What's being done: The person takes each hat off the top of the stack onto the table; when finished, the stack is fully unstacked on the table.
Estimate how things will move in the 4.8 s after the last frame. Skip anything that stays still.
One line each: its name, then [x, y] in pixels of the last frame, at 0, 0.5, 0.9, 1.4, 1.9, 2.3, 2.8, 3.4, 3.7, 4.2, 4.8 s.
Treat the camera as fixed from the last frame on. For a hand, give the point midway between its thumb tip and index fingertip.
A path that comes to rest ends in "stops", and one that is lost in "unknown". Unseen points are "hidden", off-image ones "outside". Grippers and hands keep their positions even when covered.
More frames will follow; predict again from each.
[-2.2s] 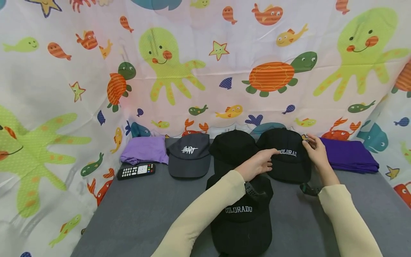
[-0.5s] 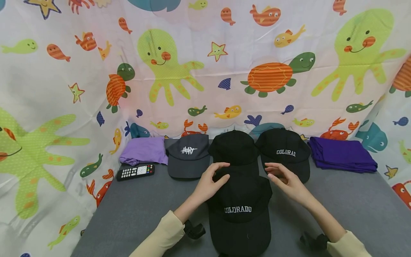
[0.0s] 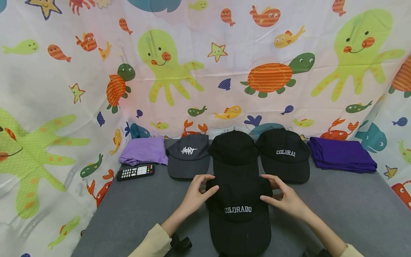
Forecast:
black COLORADO cap: [239, 212] [239, 213] [235, 219] [217, 218] [191, 216] [172, 217] [165, 216] stops
left hand: [218, 181] [215, 187] [215, 192] [200, 194] [176, 187] [158, 187] [153, 188] [153, 191] [153, 189] [160, 182] [196, 178]
right hand: [262, 185] [261, 185] [255, 189] [242, 188] [218, 198] [200, 202] [193, 205] [191, 206] [191, 207] [199, 205] [225, 198]

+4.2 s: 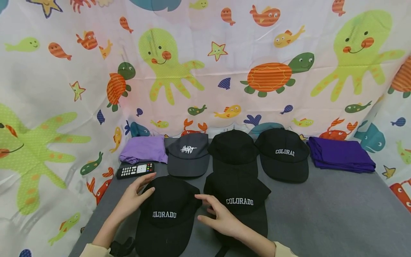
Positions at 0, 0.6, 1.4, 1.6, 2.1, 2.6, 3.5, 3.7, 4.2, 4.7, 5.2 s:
black COLORADO cap: [239, 206] [239, 206] [239, 206] [239, 206] [238, 205] [237, 208] [246, 210] [252, 209] [273, 207] [299, 211] [324, 220]
left hand: [159, 180] [195, 177] [216, 177] [218, 178] [219, 179] [220, 180] [229, 178] [235, 177] [254, 175] [279, 179] [297, 190]
right hand: [199, 204] [224, 196] [257, 187] [257, 187] [256, 188] [257, 189] [268, 189] [275, 189] [295, 187] [321, 189] [340, 196]

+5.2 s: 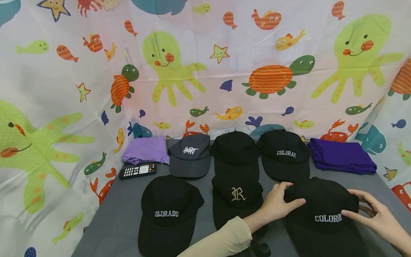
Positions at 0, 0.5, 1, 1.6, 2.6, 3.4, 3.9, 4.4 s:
black COLORADO cap: [326, 220] [341, 220] [342, 216] stops
left hand: [298, 190] [312, 190] [310, 188] [306, 188] [257, 183] [219, 184] [221, 184] [223, 187]
right hand: [341, 197] [360, 199] [363, 195] [340, 184] [275, 183] [258, 186] [256, 187] [259, 190]

